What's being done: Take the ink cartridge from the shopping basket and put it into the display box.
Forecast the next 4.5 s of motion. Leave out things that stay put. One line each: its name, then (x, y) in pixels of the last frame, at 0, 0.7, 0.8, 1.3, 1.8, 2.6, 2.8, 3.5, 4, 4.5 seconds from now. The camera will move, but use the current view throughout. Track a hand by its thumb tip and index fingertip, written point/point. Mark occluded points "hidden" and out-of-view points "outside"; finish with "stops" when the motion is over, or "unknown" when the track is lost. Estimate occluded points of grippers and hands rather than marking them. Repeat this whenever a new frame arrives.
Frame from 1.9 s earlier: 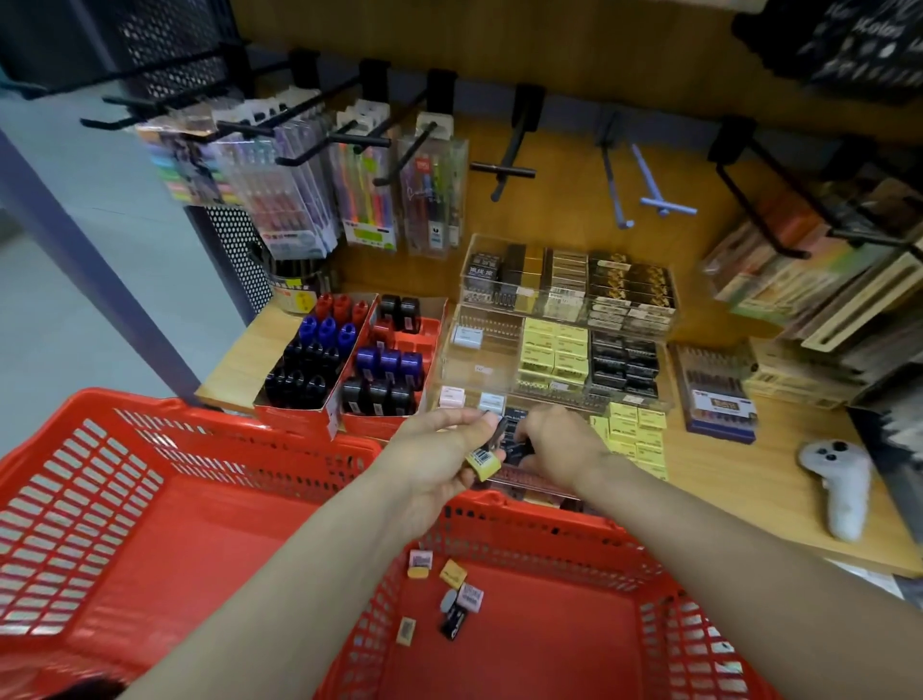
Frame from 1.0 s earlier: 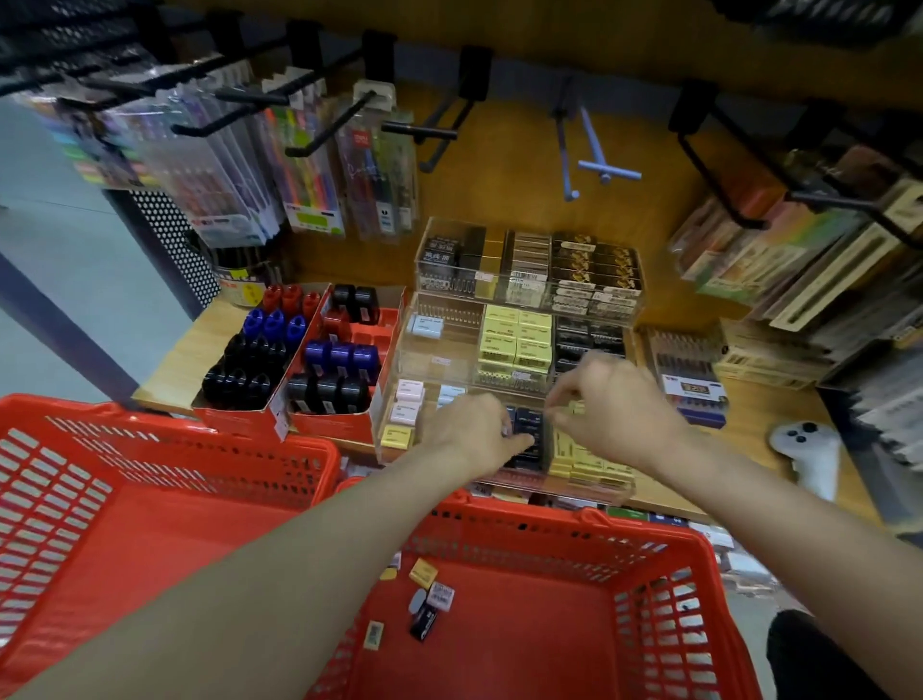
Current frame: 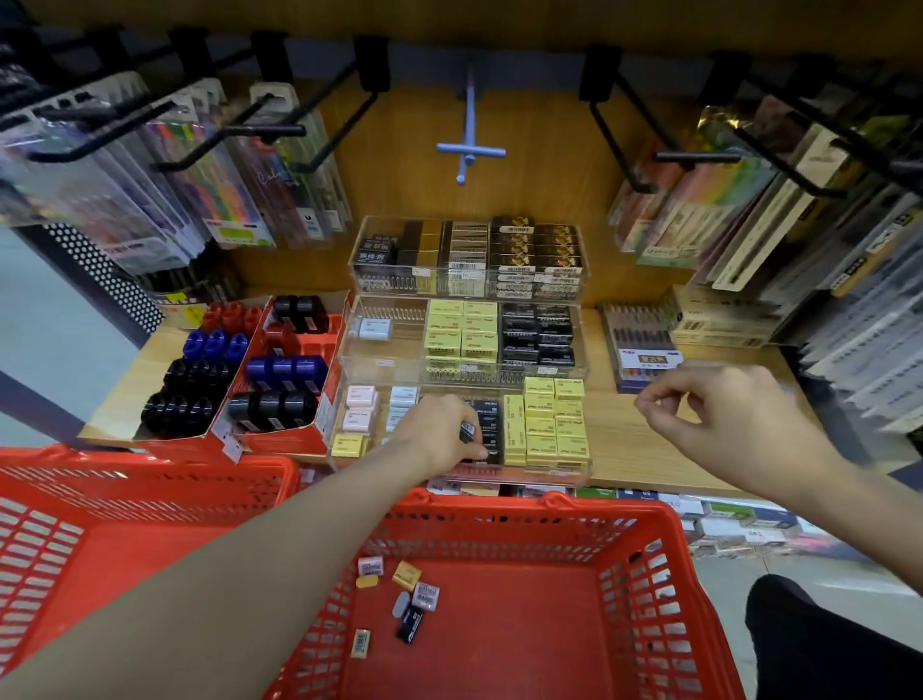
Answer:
small pale yellow box: hidden (458, 435) (477, 435) (480, 426) (473, 416) (465, 421) (507, 412) (572, 407) stops
small black box: (467, 430) (476, 400) (493, 394) (575, 392) (577, 407) (597, 395) (621, 401) (628, 408) (615, 415) (610, 401)
left hand: (486, 449)/(476, 442) (469, 387)/(495, 394) (502, 393)/(514, 383) (496, 454)/(515, 395) (498, 428)/(479, 408) (473, 438)/(463, 405) (502, 403)/(501, 405) (549, 401)/(546, 390) (523, 454)/(512, 390) (508, 441)/(508, 398)
right hand: (642, 407)/(640, 412) (564, 412)/(559, 380) (529, 430)/(528, 375) (583, 405)/(587, 384) (583, 395)/(589, 409) (600, 400)/(597, 392) (625, 401)/(612, 393) (579, 419)/(575, 391) (571, 411)/(586, 396) (589, 417)/(584, 388)

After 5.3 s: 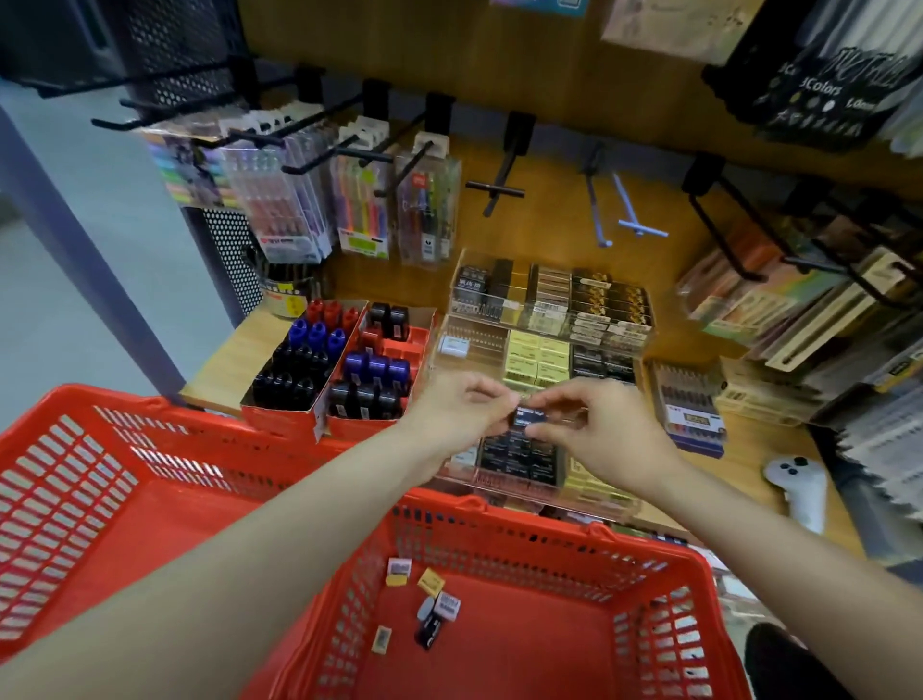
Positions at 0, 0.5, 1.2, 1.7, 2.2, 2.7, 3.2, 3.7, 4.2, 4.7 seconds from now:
small black box: (528, 419) (512, 419) (494, 419) stops
larger black box: (428, 631) (428, 631) (428, 631) (428, 631) (428, 631) (430, 639) (454, 623) (412, 638) (398, 630) (413, 613)
golden yellow box: (431, 582) (431, 582) (431, 582) (431, 582) (431, 582) (431, 582) (431, 582) (431, 582) (447, 600) (466, 623)
pale pink box: (447, 606) (447, 606) (447, 606) (447, 606) (447, 606) (433, 605) (448, 599) (435, 626) (412, 619) (429, 604)
pale blue box: (425, 608) (425, 608) (425, 608) (425, 608) (425, 608) (420, 609) (414, 611) (408, 613) (397, 611) (413, 595)
small pale yellow box: (381, 639) (381, 639) (381, 639) (397, 632) (413, 625) (417, 631) (422, 639) (427, 647) (421, 638) (415, 629)
left hand: (514, 399)/(514, 399) (467, 498)/(484, 437) (432, 535)/(467, 493) (391, 661)/(405, 617) (417, 628)/(420, 614) (417, 608)/(423, 612) (412, 618)/(414, 617) (415, 587)/(441, 599) (404, 591)/(416, 599) (431, 569)/(440, 584)
right hand: (524, 428)/(525, 402) (515, 429)/(515, 420) (505, 462)/(486, 424) (488, 667)/(476, 620) (484, 650)/(468, 610) (416, 651)/(419, 604) (445, 630)/(439, 619) (448, 625)/(427, 608) (429, 589)/(423, 558) (456, 598)/(462, 606)

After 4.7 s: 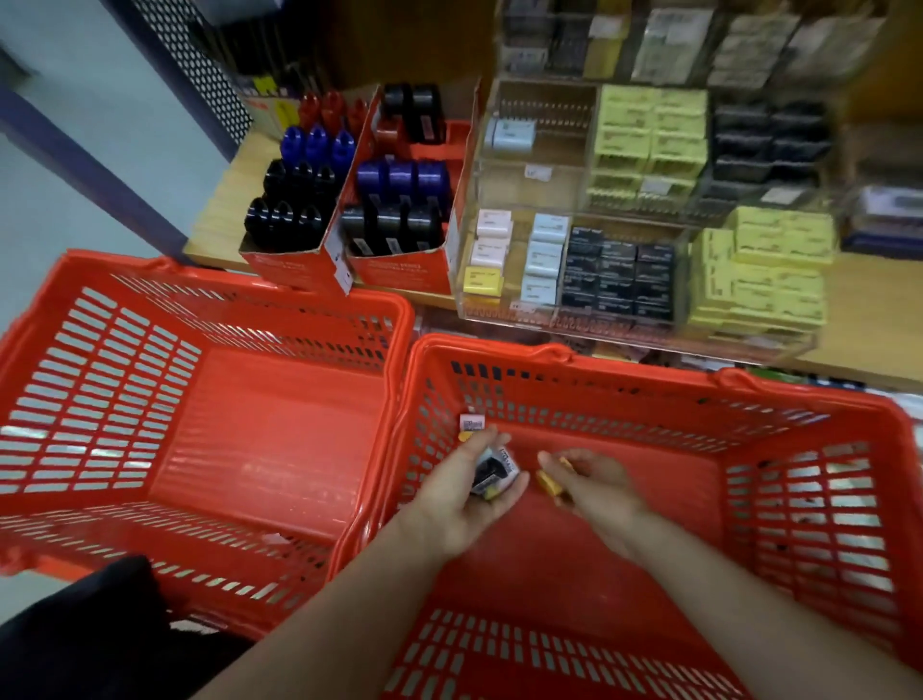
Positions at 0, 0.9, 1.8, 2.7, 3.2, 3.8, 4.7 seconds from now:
larger black box: (487, 475) (650, 373) (814, 250) (809, 158) (811, 149) stops
golden yellow box: (551, 481) (891, 368) outside hidden hidden (865, 268) (690, 392)
pale pink box: (506, 465) hidden hidden (730, 208) (716, 204) (637, 384) (601, 441)
pale blue box: (486, 456) (616, 298) (643, 351) (677, 196) (655, 217) (583, 394) (566, 439)
small pale yellow box: (492, 492) hidden hidden (759, 219) (703, 311) (585, 504) hidden
left hand: (504, 430)/(516, 446) (646, 203)/(698, 253) (814, 202)/(756, 254) (746, 185)/(776, 127) (747, 211)/(717, 134) (693, 288)/(700, 297) (644, 367)/(654, 373)
right hand: (537, 456)/(544, 464) (655, 434)/(694, 332) (857, 389)/(919, 148) (827, 161)/(846, 127) (848, 131)/(882, 105) (774, 402)/(749, 194) (701, 471)/(676, 353)

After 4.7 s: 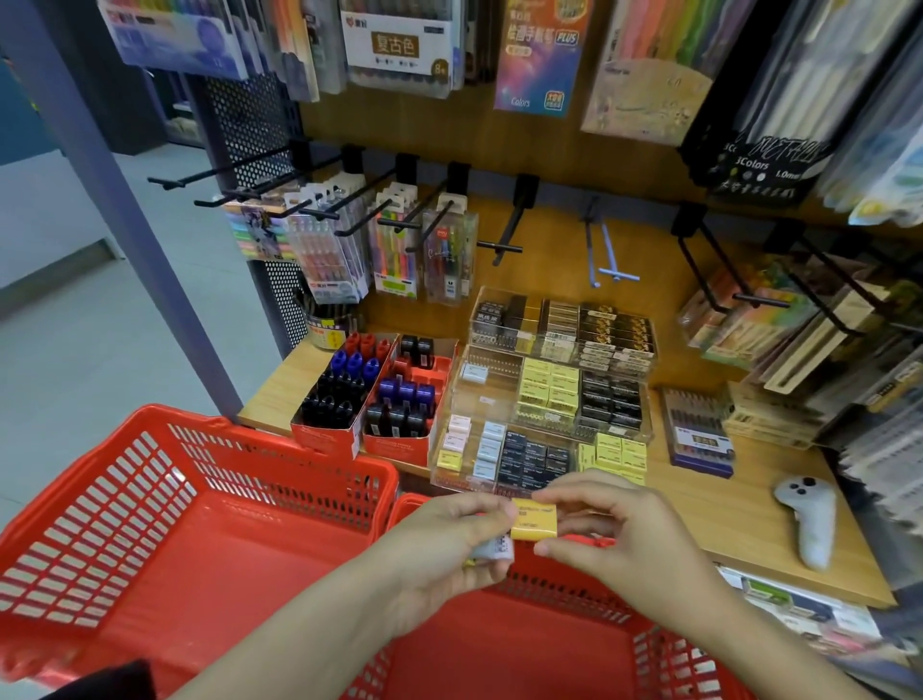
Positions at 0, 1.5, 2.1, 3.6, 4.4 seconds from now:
golden yellow box: (534, 520) (498, 377) stops
pale pink box: (503, 548) (433, 418) (504, 428) (479, 380) hidden
pale blue box: (487, 548) (418, 424) (472, 423) (425, 368) (439, 375)
small pale yellow box: hidden (410, 437) (455, 457) (410, 401) (406, 415)
left hand: (519, 510)/(528, 516) (431, 402)/(441, 396) (481, 426)/(495, 412) (434, 367)/(438, 368) (435, 378)/(440, 377)
right hand: (536, 553)/(527, 502) (494, 404)/(501, 396) (485, 456)/(488, 402) (475, 386)/(481, 374) (465, 379)/(458, 342)

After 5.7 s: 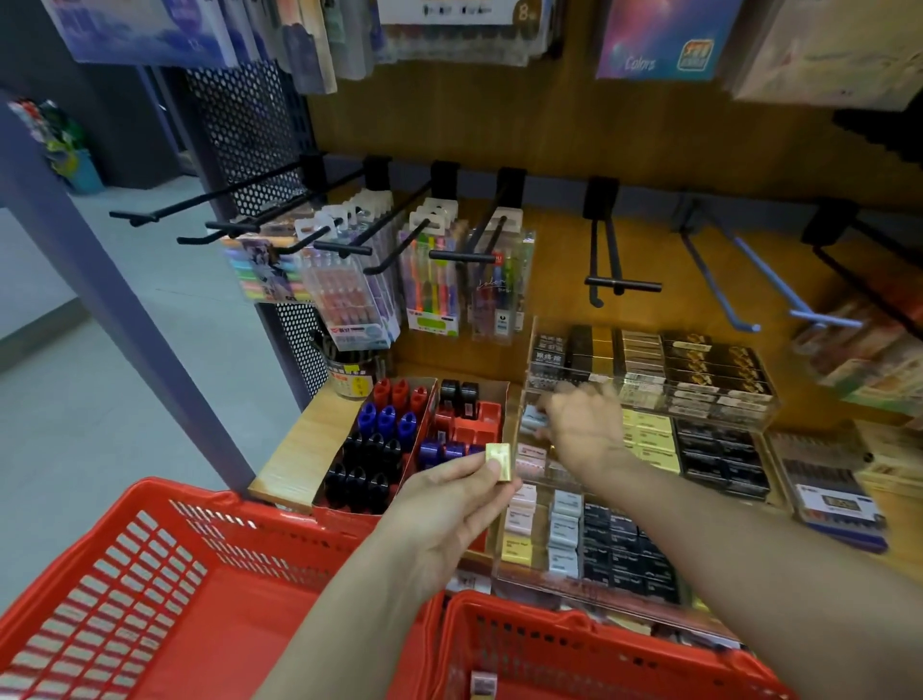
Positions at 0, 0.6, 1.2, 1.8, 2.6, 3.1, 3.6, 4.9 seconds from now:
small pale yellow box: (499, 462) (667, 561) (780, 585) (743, 575) hidden hidden hidden hidden
pale pink box: (483, 684) (483, 684) (483, 684) (483, 684) (483, 684) (483, 684) hidden outside
left hand: (503, 471)/(500, 460) (649, 553)/(644, 546) (718, 644)/(706, 567) (735, 660)/(724, 558) outside/(487, 661) outside outside/(493, 665) outside
right hand: (535, 431)/(544, 413) (661, 591)/(666, 545) (780, 596)/(783, 570) (746, 586)/(741, 564) outside outside outside outside

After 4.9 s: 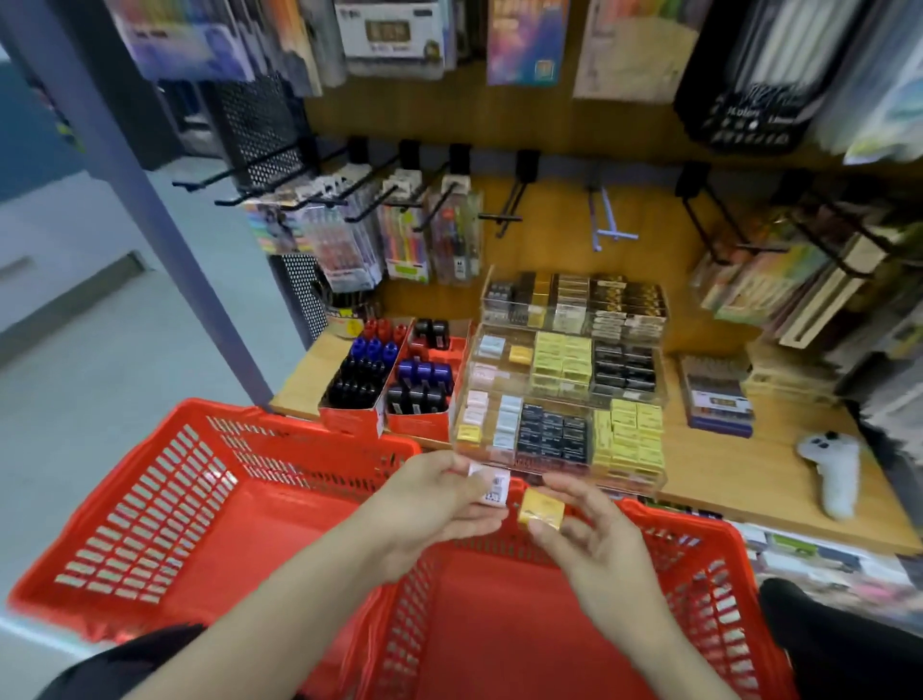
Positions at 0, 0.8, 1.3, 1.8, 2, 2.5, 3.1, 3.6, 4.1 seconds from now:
golden yellow box: (542, 509) (494, 349) (516, 347) (508, 336) (508, 336) (508, 336) hidden hidden hidden
pale pink box: (489, 485) (451, 347) (455, 375) (457, 369) (472, 363) (488, 360) stops
left hand: (498, 470)/(499, 480) (457, 349)/(463, 352) (458, 376)/(466, 382) (455, 376)/(461, 374) (468, 381)/(471, 370) (473, 390)/(473, 355) (469, 392)/(472, 350) (468, 402)/(479, 357) (465, 398)/(482, 354)
right hand: (528, 531)/(539, 482) (482, 362)/(486, 341) (510, 347)/(517, 335) (481, 357)/(476, 329) (472, 373)/(477, 356) (495, 379)/(494, 354) (494, 363)/(488, 350) (498, 338)/(500, 328) (490, 347)/(501, 339)

